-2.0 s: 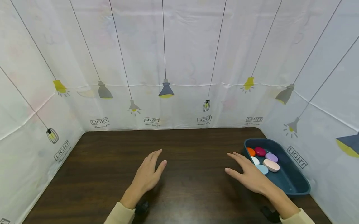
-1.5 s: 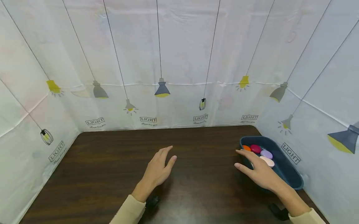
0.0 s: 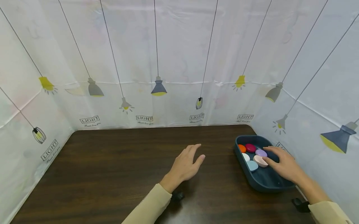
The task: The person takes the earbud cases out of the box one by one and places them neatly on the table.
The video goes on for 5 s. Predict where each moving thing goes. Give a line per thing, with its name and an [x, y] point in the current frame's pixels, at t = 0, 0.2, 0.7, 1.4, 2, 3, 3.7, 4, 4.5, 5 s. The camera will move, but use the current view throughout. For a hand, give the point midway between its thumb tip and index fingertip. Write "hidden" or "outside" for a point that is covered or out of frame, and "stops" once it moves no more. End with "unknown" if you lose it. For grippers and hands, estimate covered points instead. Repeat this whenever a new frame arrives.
dark teal plastic box: [263, 164] [263, 164] [265, 164] [259, 163] [255, 163] [252, 162] [250, 162] [246, 162] [241, 162] [236, 162]
right hand: [265, 152] [268, 153] [274, 155] [272, 155] [270, 154] [266, 154] [263, 154] [260, 153] [255, 153] [250, 154]

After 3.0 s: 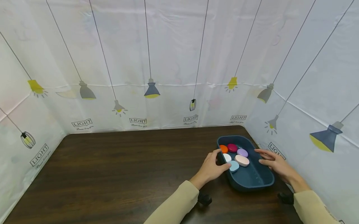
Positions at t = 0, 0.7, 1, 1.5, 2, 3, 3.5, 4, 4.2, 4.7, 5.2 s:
dark teal plastic box: [244, 163] [242, 163] [238, 162] [233, 163] [228, 163] [217, 163] [210, 163] [203, 163] [200, 164] [192, 164] [186, 165]
left hand: [229, 155] [228, 157] [225, 157] [220, 156] [215, 157] [204, 157] [196, 157] [189, 157] [186, 157] [178, 158] [173, 158]
right hand: [259, 154] [256, 154] [253, 154] [248, 153] [243, 154] [233, 155] [226, 155] [220, 155] [216, 155] [208, 156] [202, 156]

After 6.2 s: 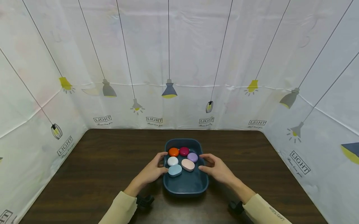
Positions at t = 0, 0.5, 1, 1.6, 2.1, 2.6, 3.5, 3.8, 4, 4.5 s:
dark teal plastic box: [186, 167] [178, 167] [170, 167] [161, 167] [155, 166] stops
pale pink oval earbud case: [188, 165] [188, 165] [188, 165] [188, 165] [188, 165] [188, 165] [188, 165] [160, 164] stops
left hand: [173, 159] [166, 159] [159, 160] [151, 159] [145, 158] stops
right hand: [203, 160] [197, 160] [190, 160] [182, 160] [176, 160] [177, 157] [163, 157] [163, 160] [162, 161] [161, 162]

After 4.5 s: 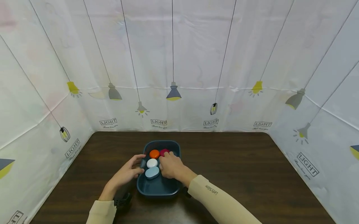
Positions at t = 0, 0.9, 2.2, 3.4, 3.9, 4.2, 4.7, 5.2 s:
pale pink oval earbud case: [164, 166] [163, 170] [171, 160] [188, 144] [190, 148] [190, 150] stops
right hand: [166, 164] [167, 169] [175, 158] [190, 143] [191, 147] stops

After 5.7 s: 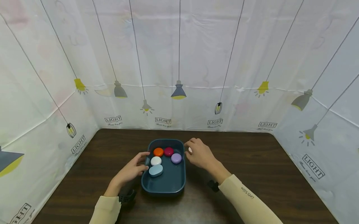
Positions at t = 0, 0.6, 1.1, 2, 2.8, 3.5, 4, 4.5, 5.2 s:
light blue oval earbud case: [156, 170] [156, 170] [156, 170] [155, 171] [157, 175] [160, 177] [163, 172] [169, 159] [181, 148]
right hand: [189, 149] [178, 154] [168, 159] [158, 172] [161, 176] [163, 179] [165, 172] [170, 160] [182, 148]

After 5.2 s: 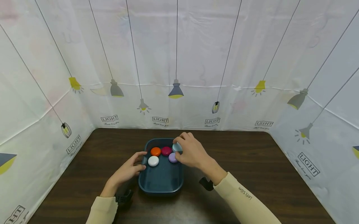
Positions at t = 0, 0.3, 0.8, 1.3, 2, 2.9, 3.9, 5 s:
light blue oval earbud case: [178, 147] [185, 145] [194, 142] [200, 143] [206, 149] stops
right hand: [180, 148] [186, 144] [194, 142] [201, 142] [207, 148] [205, 145] [192, 150] [168, 155]

